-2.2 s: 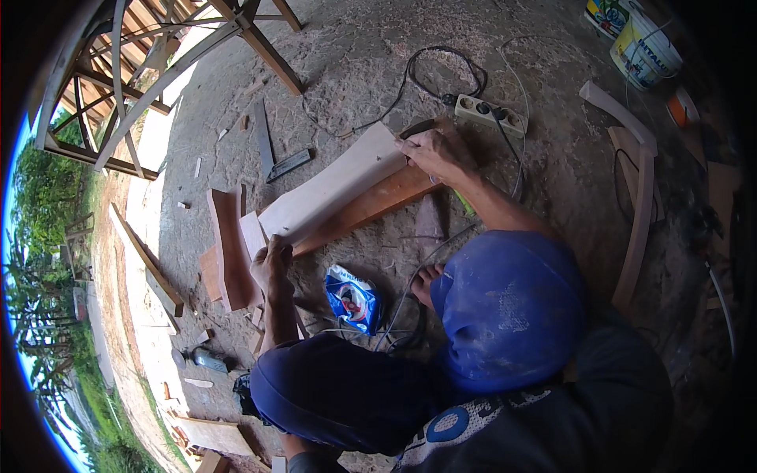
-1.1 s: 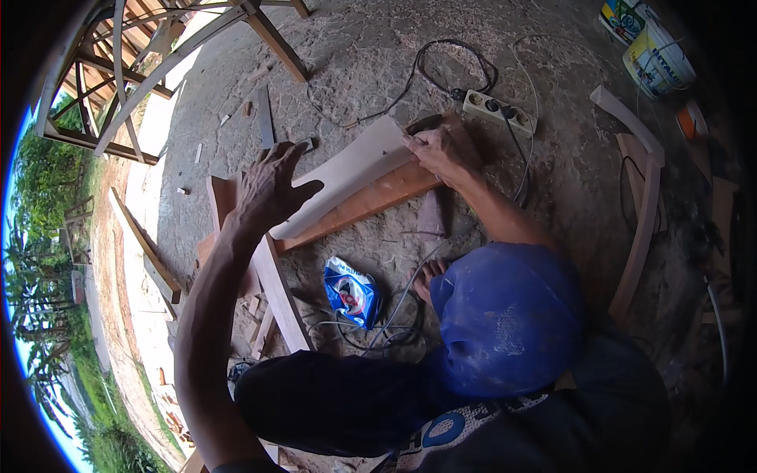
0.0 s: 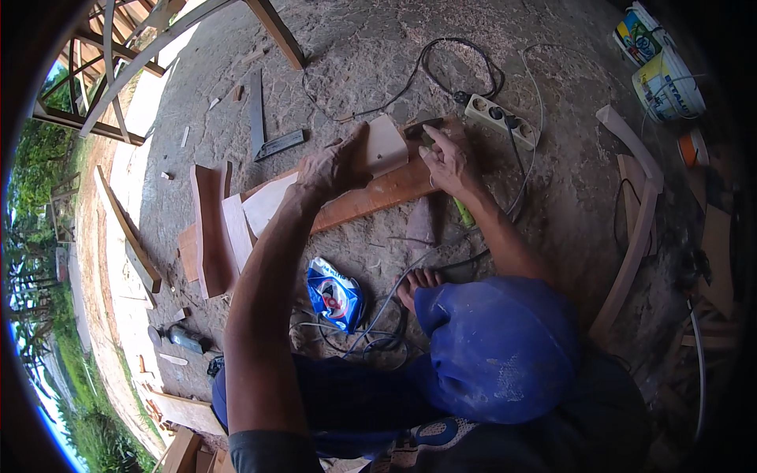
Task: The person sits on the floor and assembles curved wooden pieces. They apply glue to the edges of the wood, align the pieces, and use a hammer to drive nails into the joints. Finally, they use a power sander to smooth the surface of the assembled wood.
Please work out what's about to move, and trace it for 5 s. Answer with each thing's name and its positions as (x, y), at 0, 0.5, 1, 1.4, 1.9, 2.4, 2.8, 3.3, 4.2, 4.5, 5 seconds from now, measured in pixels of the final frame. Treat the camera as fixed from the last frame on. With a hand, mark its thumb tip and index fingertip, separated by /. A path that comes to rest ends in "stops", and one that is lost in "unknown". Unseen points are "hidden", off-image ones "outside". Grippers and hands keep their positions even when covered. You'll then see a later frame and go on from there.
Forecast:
curved pale wooden piece: (330, 176) (325, 179) (322, 182) (324, 181) (324, 176) (323, 177) (312, 183) (325, 178) stops
hammer with green handle: (446, 169) (445, 151) (405, 160) (417, 153) (400, 162) (399, 156) (389, 100) (395, 107) (402, 103) stops
left hand: (367, 181)/(362, 123) (361, 182)/(355, 125) (365, 181)/(362, 127) (363, 181)/(360, 128) (365, 180)/(361, 134) (366, 177)/(360, 124) (368, 178)/(355, 126) (259, 247)/(246, 219) (271, 234)/(260, 218) (273, 237)/(272, 223) (256, 223)/(270, 224)
right hand: (424, 152)/(428, 132) (447, 177)/(448, 157) (436, 203)/(424, 161) (440, 202)/(434, 156) (434, 201)/(417, 165) (432, 200)/(412, 161) (390, 133)/(396, 127) (395, 131)/(396, 125) (400, 127)/(402, 123) stops

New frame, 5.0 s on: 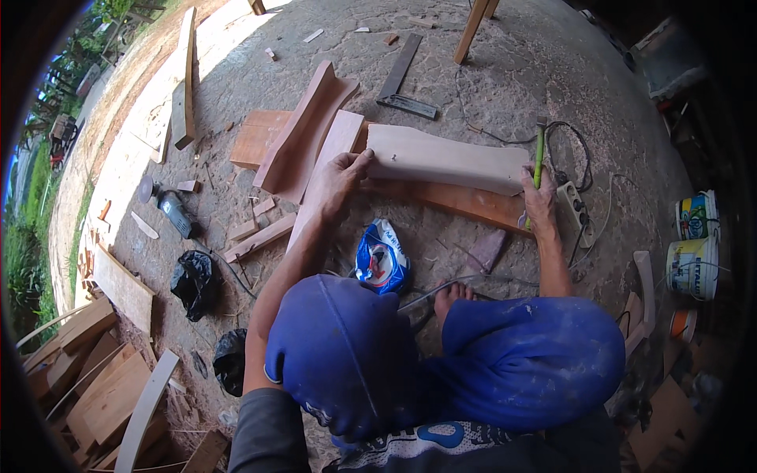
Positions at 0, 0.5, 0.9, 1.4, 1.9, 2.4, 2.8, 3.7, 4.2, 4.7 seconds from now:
hammer with green handle: (539, 157) (539, 158) (539, 156) (540, 159) (539, 159) (540, 160) (540, 161) (538, 157) (417, 182) (420, 135)
left hand: (369, 151)/(371, 163) (368, 153)/(376, 159) (369, 152)/(377, 160) (370, 152)/(374, 158) (367, 153)/(372, 160) (366, 154)/(371, 161) (366, 154)/(374, 166) (367, 155)/(372, 157) (366, 154)/(370, 158) (366, 153)/(357, 141)
right hand: (524, 173)/(524, 169) (525, 172)/(524, 169) (525, 171)/(525, 169) (525, 172)/(525, 171) (524, 174)/(523, 171) (524, 172)/(524, 171) (524, 173)/(524, 171) (524, 171)/(525, 169) (439, 204)/(435, 170) (424, 182)/(416, 148)

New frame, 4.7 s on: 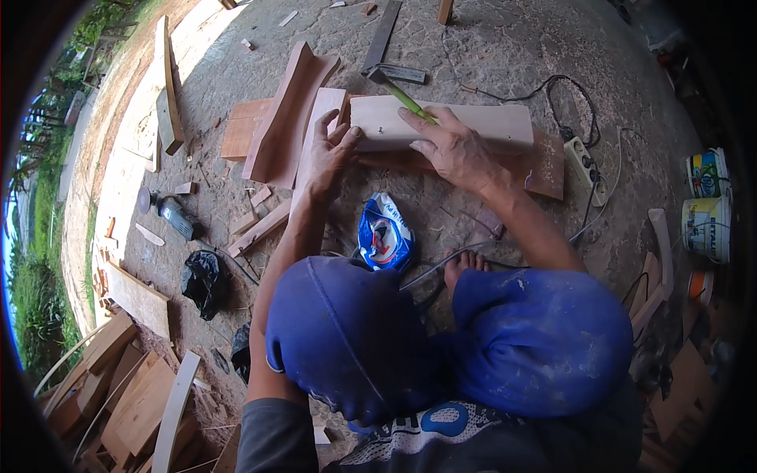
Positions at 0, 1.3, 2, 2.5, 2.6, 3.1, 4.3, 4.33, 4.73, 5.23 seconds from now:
hammer with green handle: (407, 101) (399, 102) (399, 101) (397, 103) (401, 102) (408, 118) (399, 137) (397, 135) (458, 76) (469, 86)
left hand: (354, 126)/(344, 116) (357, 145)/(366, 116) (364, 159)/(359, 137) (362, 124)/(362, 154) (362, 124)/(364, 154) (358, 125)/(362, 151) (358, 126)/(362, 154) (357, 126)/(360, 154) (356, 126)/(365, 140) (300, 247)/(297, 240)
right hand: (418, 150)/(405, 115) (418, 141)/(404, 116) (418, 144)/(405, 116) (417, 145)/(403, 116) (417, 141)/(401, 111) (437, 161)/(427, 117) (440, 171)/(413, 134) (441, 171)/(413, 134) (452, 105)/(457, 89) (466, 104)/(466, 99)

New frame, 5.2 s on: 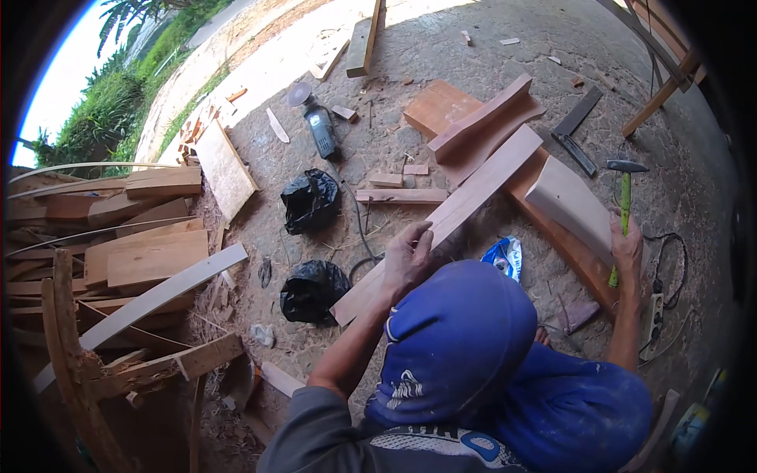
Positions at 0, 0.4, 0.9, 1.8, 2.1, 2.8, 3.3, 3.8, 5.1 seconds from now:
curved pale wooden piece: (576, 210) (589, 216) (585, 219) (589, 218) (585, 219) (585, 219) (583, 211) (589, 215) (597, 222)
hammer with green handle: (625, 203) (621, 201) (626, 199) (636, 201) (654, 222) (628, 209) (621, 221) (616, 223) (615, 210)
left hand: (429, 233)/(429, 226) (307, 206)/(306, 203) (294, 202)/(290, 201) (596, 213)/(594, 208) (592, 220)/(592, 217) (593, 217)/(589, 215) (291, 210)/(285, 207) (309, 190)/(304, 187) (586, 207)/(591, 206)
right hand: (615, 216)/(615, 211) (611, 214)/(612, 211) (616, 210)/(613, 218) (625, 206)/(618, 213) (641, 228)/(632, 223) (619, 225)/(620, 224) (612, 235)/(615, 229) (609, 237)/(613, 230) (606, 229)/(611, 234)

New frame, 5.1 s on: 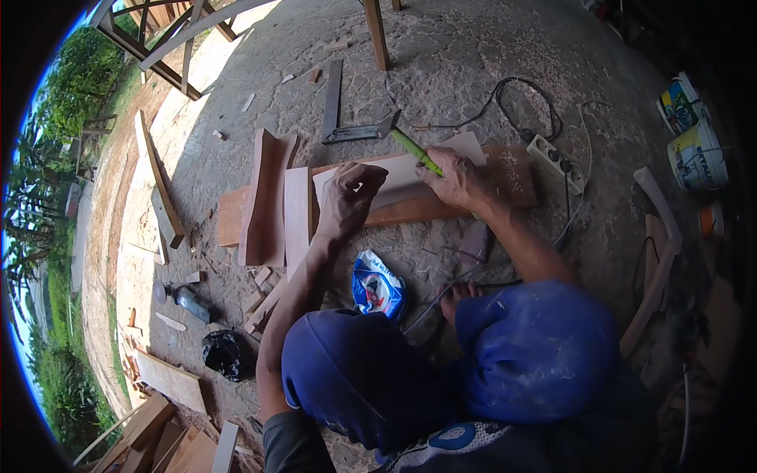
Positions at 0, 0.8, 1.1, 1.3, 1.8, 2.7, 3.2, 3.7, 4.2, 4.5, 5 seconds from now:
hammer with green handle: (412, 148) (457, 167) (442, 180) (439, 178) (433, 180) (443, 167) (442, 176) (461, 137) (436, 183) (431, 186) (440, 162)
small nail: (384, 174) (409, 176) (407, 176) hidden hidden (412, 177) hidden hidden hidden hidden hidden
left hand: (378, 181)/(382, 174) (401, 184)/(404, 178) (399, 185)/(402, 178) (401, 185)/(405, 178) (401, 186)/(404, 178) (403, 191)/(408, 180) (406, 197)/(391, 154) (400, 197)/(384, 155) (410, 196)/(395, 155) stops
right hand: (419, 170)/(430, 166) (482, 200)/(473, 168) (472, 215)/(460, 177) (477, 220)/(460, 180) (479, 217)/(453, 181) (479, 212)/(465, 174) (475, 205)/(461, 168) (483, 194)/(482, 142) (481, 212)/(461, 181) (476, 212)/(452, 179) (463, 189)/(454, 151)

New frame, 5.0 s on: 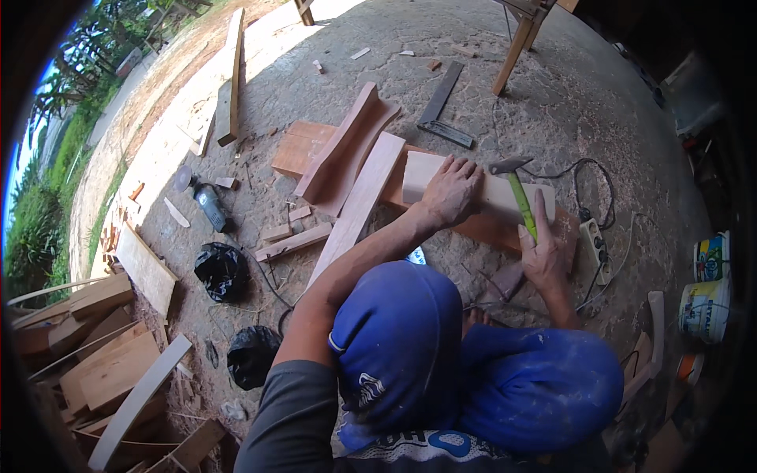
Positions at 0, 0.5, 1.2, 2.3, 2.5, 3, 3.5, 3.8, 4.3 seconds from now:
curved pale wooden piece: (480, 192) (466, 188) (465, 189) (467, 189) (469, 188) (487, 195) stops
hammer with green handle: (520, 197) (524, 146) (516, 143) (517, 147) (520, 146) (453, 190) (554, 203) (474, 161) (518, 149)
thin metal nail punch: hidden hidden (278, 228) (421, 189) (422, 189) (420, 191) (423, 192) (414, 190) (460, 190)
left hand: (476, 212)/(480, 169) (316, 221)/(316, 216) (285, 236)/(290, 233) (409, 197)/(411, 192) (409, 199)/(413, 193) (405, 205)/(413, 196) (405, 209)/(412, 199) (397, 210)/(403, 199) (445, 191)/(448, 190)
right hand: (527, 230)/(536, 194) (516, 168)/(516, 171) (508, 167)/(510, 172) (508, 166)/(507, 170) (510, 167)/(509, 172) (469, 233)/(469, 193) (501, 229)/(531, 187) (485, 202)/(491, 160) (514, 172)/(513, 154)

